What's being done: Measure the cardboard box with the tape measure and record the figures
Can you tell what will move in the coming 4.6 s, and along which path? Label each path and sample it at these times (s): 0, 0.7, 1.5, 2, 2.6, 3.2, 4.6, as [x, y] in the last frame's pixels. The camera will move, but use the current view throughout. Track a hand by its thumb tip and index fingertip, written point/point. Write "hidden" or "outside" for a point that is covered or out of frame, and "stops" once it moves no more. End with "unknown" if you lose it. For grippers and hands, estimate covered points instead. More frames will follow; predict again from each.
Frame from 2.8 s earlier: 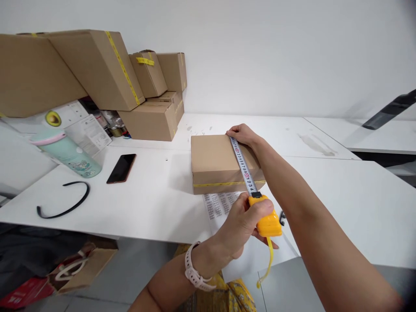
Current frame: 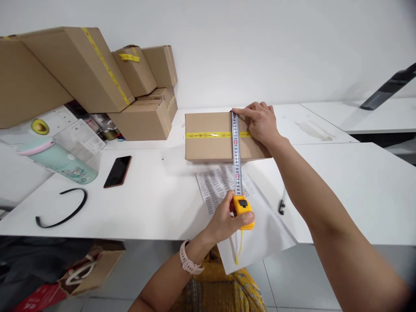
yellow tape measure: [243, 212] [221, 253] [220, 268] [198, 215] [192, 204] stops
cardboard box with yellow tape stripe: [225, 137] [221, 158] [224, 154] stops
black and white pen: [283, 202] [283, 202] [283, 202] [284, 196] [299, 225] [249, 205] [248, 204]
white paper sheet with figures: [246, 215] [246, 215] [246, 215] [246, 215] [241, 217] [232, 222] [232, 218]
left hand: [255, 215]/[242, 207] [229, 276]/[228, 237] [231, 303]/[219, 234] [199, 223]/[201, 203] [251, 263]/[242, 220] [238, 260]/[233, 224] [239, 256]/[233, 224]
right hand: [246, 114]/[234, 112] [235, 161]/[240, 146] [254, 238]/[248, 239] [277, 193]/[286, 189] [295, 224]/[297, 221] [229, 201]/[234, 203] [231, 204]/[238, 210]

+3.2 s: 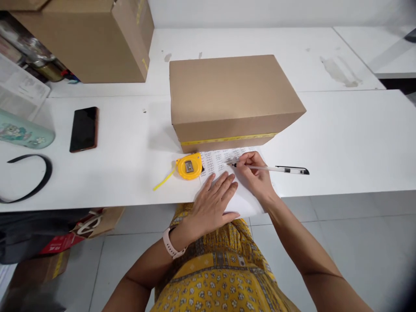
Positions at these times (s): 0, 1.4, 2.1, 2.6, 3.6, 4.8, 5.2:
right hand: [235, 162]/[240, 163] [235, 165]/[243, 171] [236, 164]/[244, 170] [237, 164]/[244, 170] stops

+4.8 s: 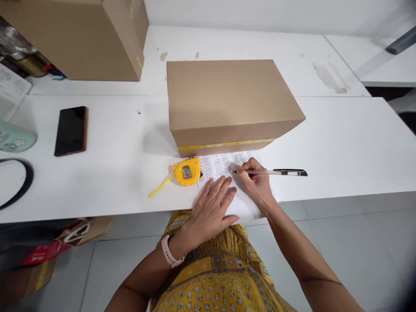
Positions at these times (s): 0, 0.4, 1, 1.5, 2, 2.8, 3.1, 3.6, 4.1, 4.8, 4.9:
yellow tape measure: [187, 172] [187, 172] [187, 172] [187, 172] [187, 172] [188, 178] [189, 183] [257, 205] [118, 92] stops
black and white pen: [270, 172] [271, 172] [272, 172] [299, 170] [284, 163] stops
left hand: [240, 217]/[234, 189] [240, 216]/[234, 189] [240, 217]/[234, 189] [215, 200]/[220, 193] [194, 179]/[184, 162] [196, 182]/[183, 167] [202, 188]/[186, 170] [263, 216]/[244, 182] unknown
right hand: [237, 168]/[245, 175] [238, 168]/[246, 174] [239, 167]/[247, 174] [295, 159]/[289, 153] [298, 182]/[295, 170] [294, 189]/[289, 177] [302, 191]/[294, 181] [295, 194]/[274, 197] [308, 73]/[312, 81] [271, 85]/[265, 81] [270, 86]/[264, 83]

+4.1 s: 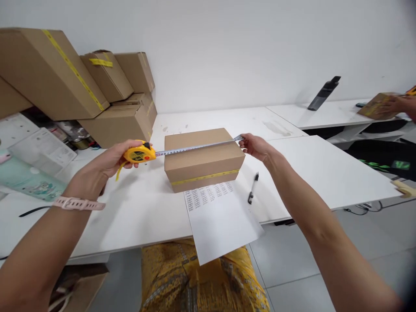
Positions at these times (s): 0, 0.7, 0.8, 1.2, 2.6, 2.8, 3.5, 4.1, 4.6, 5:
yellow tape measure: [140, 153] [143, 153] [142, 153] [142, 152] [167, 206] [161, 195] [205, 197] [216, 205] [217, 200] [209, 228]
cardboard box with yellow tape stripe: [202, 159] [202, 159] [202, 159] [202, 159] [202, 159] [199, 157] [203, 140] [202, 139] [202, 139] [199, 153]
right hand: [239, 134]/[243, 137] [224, 141]/[223, 138] [224, 141]/[223, 140] [225, 138]/[227, 140] [241, 122]/[232, 132] [236, 151]/[230, 146] [224, 117]/[215, 116] [221, 118]/[208, 116] [220, 116]/[209, 116] [213, 138]/[213, 130]

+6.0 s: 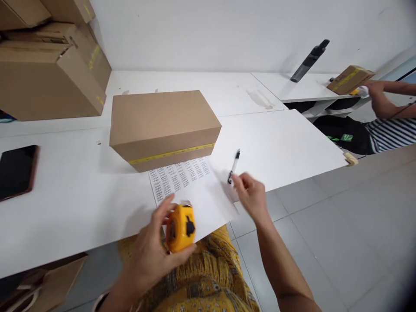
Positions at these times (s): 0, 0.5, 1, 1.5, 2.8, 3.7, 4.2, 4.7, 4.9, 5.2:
yellow tape measure: [181, 228] [124, 190] [117, 192] stops
black and white pen: [234, 166] [241, 169] [243, 180] [214, 165] [211, 170] stops
left hand: [189, 239]/[169, 196] [135, 194]/[130, 179] [215, 222]/[207, 195] [216, 220]/[204, 195] [213, 215]/[202, 193] stops
right hand: [230, 175]/[236, 188] [245, 163]/[240, 158] [231, 177]/[224, 183] [195, 170]/[199, 173] [193, 178]/[202, 182] [196, 177]/[203, 182] stops

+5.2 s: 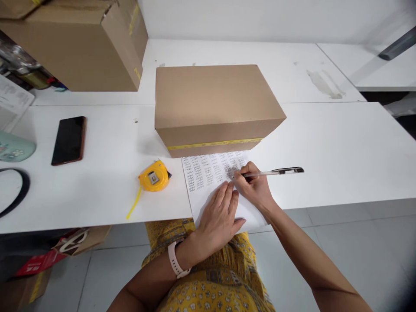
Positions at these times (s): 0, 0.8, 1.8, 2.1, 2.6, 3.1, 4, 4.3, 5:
yellow tape measure: [154, 177] [154, 177] [154, 177] [154, 177] [154, 177] [159, 174] [181, 99] [105, 91] [111, 84]
black and white pen: [269, 172] [270, 171] [271, 171] [271, 172] [287, 171] [272, 167] stops
left hand: [246, 218]/[236, 192] [246, 218]/[236, 191] [246, 218]/[236, 192] [246, 218]/[236, 192] [190, 194]/[185, 179] [170, 178]/[160, 163] [195, 93]/[187, 92] [111, 66]/[124, 81] [119, 73]/[133, 81]
right hand: [235, 173]/[243, 179] [235, 174]/[244, 179] [236, 173]/[245, 178] [235, 172]/[245, 178] [286, 159]/[279, 152] [289, 156]/[282, 147] [314, 71]/[303, 96] [272, 76]/[281, 86] [256, 85]/[260, 99]

